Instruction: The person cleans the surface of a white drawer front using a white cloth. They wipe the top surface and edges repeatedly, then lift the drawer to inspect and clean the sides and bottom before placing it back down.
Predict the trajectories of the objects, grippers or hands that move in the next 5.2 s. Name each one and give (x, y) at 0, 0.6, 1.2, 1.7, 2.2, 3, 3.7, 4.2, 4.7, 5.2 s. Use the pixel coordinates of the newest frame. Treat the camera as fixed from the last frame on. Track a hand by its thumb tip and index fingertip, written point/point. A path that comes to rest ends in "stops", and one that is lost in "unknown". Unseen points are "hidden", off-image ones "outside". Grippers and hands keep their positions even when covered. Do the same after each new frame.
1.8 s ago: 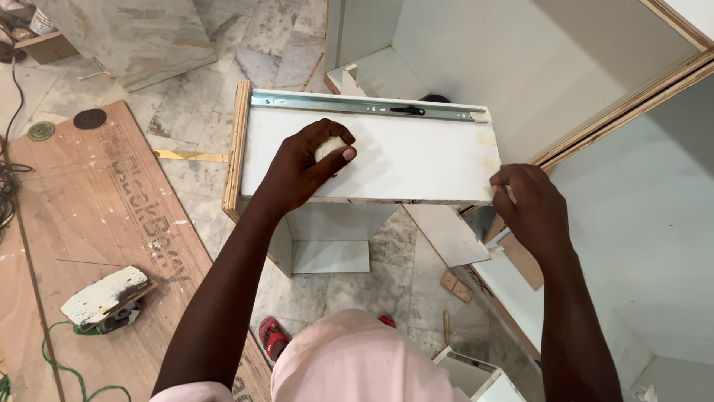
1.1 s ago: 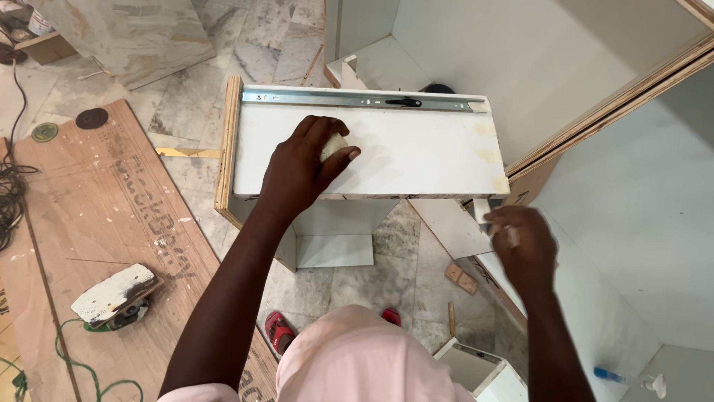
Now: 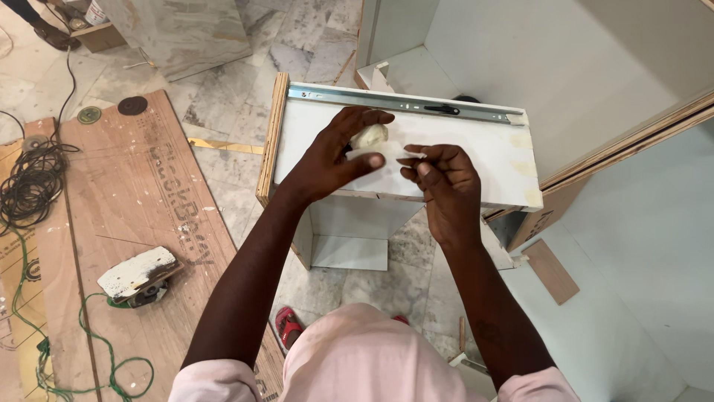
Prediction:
ball of crumpled masking tape: (369, 137) (370, 147) (414, 183) (462, 151) (487, 139) (491, 143) (487, 142) (479, 139) (468, 124) (491, 126)
masking tape strip: (411, 155) (397, 139) hidden hidden hidden hidden hidden hidden hidden hidden
masking tape strip: hidden hidden hidden hidden hidden (531, 190) (536, 200) (521, 186) (514, 196) (524, 175)
left hand: (381, 154)/(388, 118) (368, 142)/(384, 124) (424, 211)/(436, 156) (483, 162)/(464, 130) (494, 144)/(490, 129) (495, 151)/(495, 132) (491, 148)/(490, 129) (488, 140)/(482, 126) (475, 129)/(469, 113) (467, 115)/(463, 104)
right hand: (424, 165)/(427, 153) (412, 137)/(417, 138) (413, 150)/(411, 125) (561, 172)/(548, 165) (542, 174)/(535, 166) (538, 183)/(533, 186) (542, 206)/(551, 204) (520, 187)/(528, 177) (515, 212)/(517, 204) (484, 242)/(481, 232)

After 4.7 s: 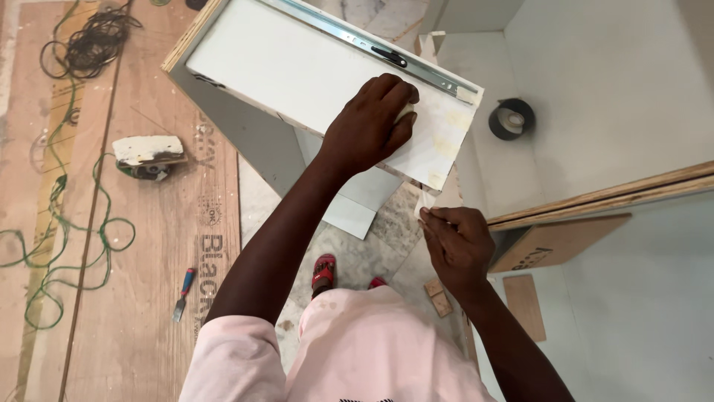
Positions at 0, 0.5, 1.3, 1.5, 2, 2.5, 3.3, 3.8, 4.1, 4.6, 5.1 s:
ball of crumpled masking tape: (405, 111) (422, 120) (453, 138) (453, 135) (475, 167) (481, 174) (465, 132) (395, 103) stops
masking tape strip: (424, 204) (439, 187) (467, 155) (474, 148) (501, 161) hidden hidden hidden hidden hidden hidden
left hand: (410, 119)/(411, 100) (401, 98)/(408, 87) (423, 134)/(455, 104) (459, 152)/(458, 105) (475, 176)/(488, 139) (475, 174)/(500, 145) (494, 154)/(485, 86) (419, 96)/(406, 104) (418, 94)/(407, 106) (413, 94)/(405, 108) (411, 94)/(405, 110)
right hand: (419, 220)/(421, 213) (420, 248)/(422, 238) (486, 175)/(489, 156) (485, 174)/(488, 153) (514, 159)/(502, 156) (524, 172)/(492, 155) (483, 144)/(490, 110) (445, 155)/(429, 155) (442, 158)/(432, 162) (444, 162)/(434, 158) (438, 161)/(441, 161)

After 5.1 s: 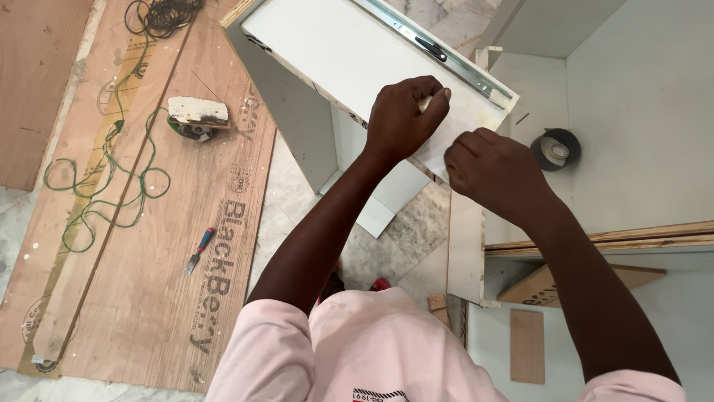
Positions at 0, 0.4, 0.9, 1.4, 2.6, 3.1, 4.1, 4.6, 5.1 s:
ball of crumpled masking tape: (425, 104) (420, 102) (420, 102) (417, 102) (418, 97) (422, 94) (428, 109) (433, 110) (425, 123)
masking tape strip: (450, 173) (450, 173) (466, 160) (469, 158) (402, 191) (372, 214) (452, 99) (452, 98) hidden
left hand: (445, 92)/(436, 109) (444, 91)/(435, 104) (444, 91)/(434, 108) (442, 91)/(434, 108) (422, 97)/(430, 85) (408, 66)/(443, 74) (416, 124)/(449, 85) (430, 127)/(453, 76) (434, 149)/(443, 103)
right hand: (457, 163)/(460, 164) (461, 178)/(451, 153) (468, 174)/(470, 172) (470, 187)/(474, 190) (412, 205)/(406, 197) (382, 214)/(385, 207) (451, 102)/(457, 108) (455, 98)/(465, 85) (488, 118)/(497, 104)

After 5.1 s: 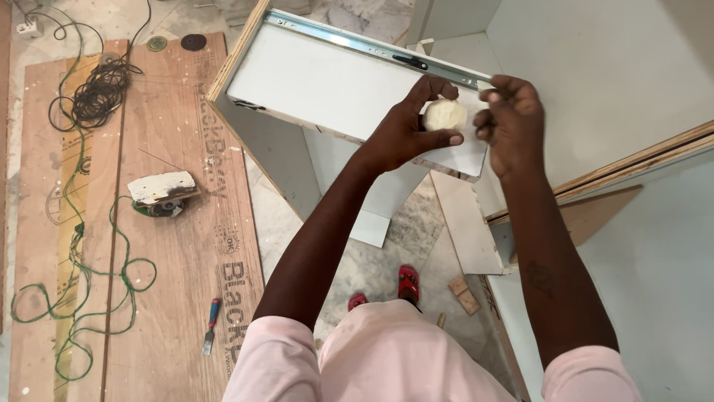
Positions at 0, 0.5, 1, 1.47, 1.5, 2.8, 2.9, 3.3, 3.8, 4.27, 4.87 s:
ball of crumpled masking tape: (445, 118) (443, 106) (441, 106) (439, 104) stops
masking tape strip: hidden hidden hidden (477, 134) (476, 134) (490, 130) (493, 133) (470, 176) (465, 176) stops
left hand: (462, 138)/(454, 96) (462, 113)/(448, 91) (460, 111)/(446, 89) (458, 109)/(445, 88) (458, 109)/(445, 88) (459, 112)/(441, 92) (459, 110)/(441, 90) (456, 106)/(443, 80) (453, 101)/(448, 84) (450, 101)/(445, 84) (418, 84)/(447, 72)
right hand: (492, 96)/(495, 83) (478, 131)/(474, 117) (473, 135)/(472, 125) (483, 129)/(481, 121) (483, 129)/(480, 120) (500, 138)/(494, 133) (504, 141)/(497, 138) (479, 156)/(486, 154) (469, 167)/(481, 159) (420, 208)/(421, 202) (465, 168)/(472, 167)

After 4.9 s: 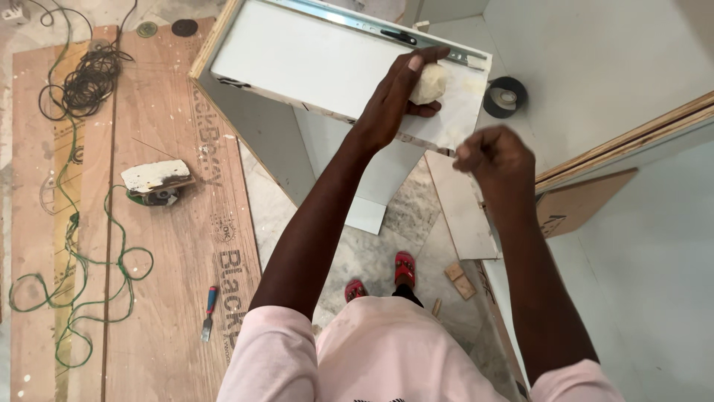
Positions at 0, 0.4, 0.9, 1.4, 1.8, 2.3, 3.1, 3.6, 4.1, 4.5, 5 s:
ball of crumpled masking tape: (428, 83) (438, 84) (438, 91) (435, 97) (436, 94) (436, 106) (429, 84) (420, 81) (413, 78) stops
masking tape strip: (455, 159) (435, 100) (451, 98) (463, 91) (458, 95) hidden hidden hidden hidden hidden hidden
masking tape strip: (473, 85) (473, 85) (473, 85) (473, 85) (473, 85) (473, 85) (473, 85) (473, 85) (473, 85) (468, 75) (489, 73)
left hand: (412, 60)/(442, 50) (436, 83)/(449, 57) (424, 90)/(450, 61) (419, 66)/(450, 75) (424, 63)/(445, 59) (433, 60)/(430, 74) (446, 71)/(436, 71) (432, 60)/(425, 68) (424, 55)/(417, 68) stops
right hand: (459, 149)/(466, 149) (448, 100)/(453, 103) (458, 91)/(459, 95) (457, 95)/(463, 83) (458, 97)/(461, 89) (438, 118)/(447, 90) (516, 75)/(502, 69) (473, 70)/(467, 67) (469, 67)/(463, 62) (462, 72)/(457, 71) (474, 78)/(458, 57)

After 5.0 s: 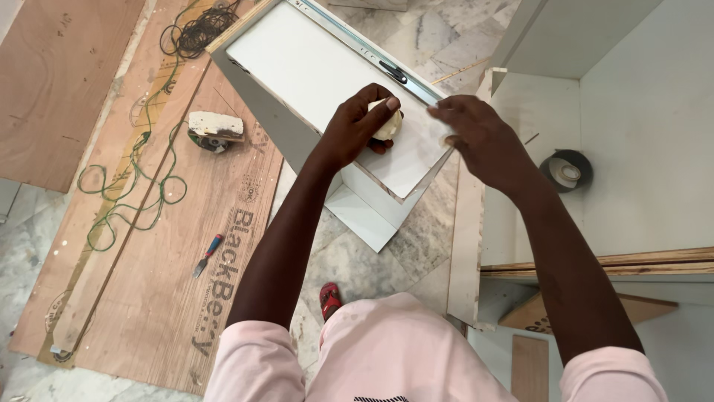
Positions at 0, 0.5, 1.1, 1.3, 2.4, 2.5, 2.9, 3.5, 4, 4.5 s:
ball of crumpled masking tape: (385, 119) (383, 120) (380, 117) (380, 117) (381, 125) (387, 126) (393, 127) (390, 136) (376, 124) (376, 123)
masking tape strip: (445, 141) (453, 150) (442, 159) (439, 161) (379, 150) (389, 139) (406, 129) hidden hidden hidden
left hand: (395, 98)/(394, 108) (392, 98)/(393, 110) (378, 88)/(393, 104) (379, 87)/(392, 104) (358, 95)/(401, 104) (375, 111)/(404, 106) (396, 125)/(411, 108) (388, 145)/(403, 108) (389, 133)/(386, 98) (395, 135)/(396, 116)
right hand: (446, 141)/(434, 115) (463, 153)/(458, 148) (443, 166)/(440, 161) (437, 170)/(436, 164) (398, 145)/(410, 148) (398, 134)/(413, 139) (416, 122)/(418, 133) (413, 126)/(421, 110) (495, 122)/(482, 118) (455, 132)/(459, 131)

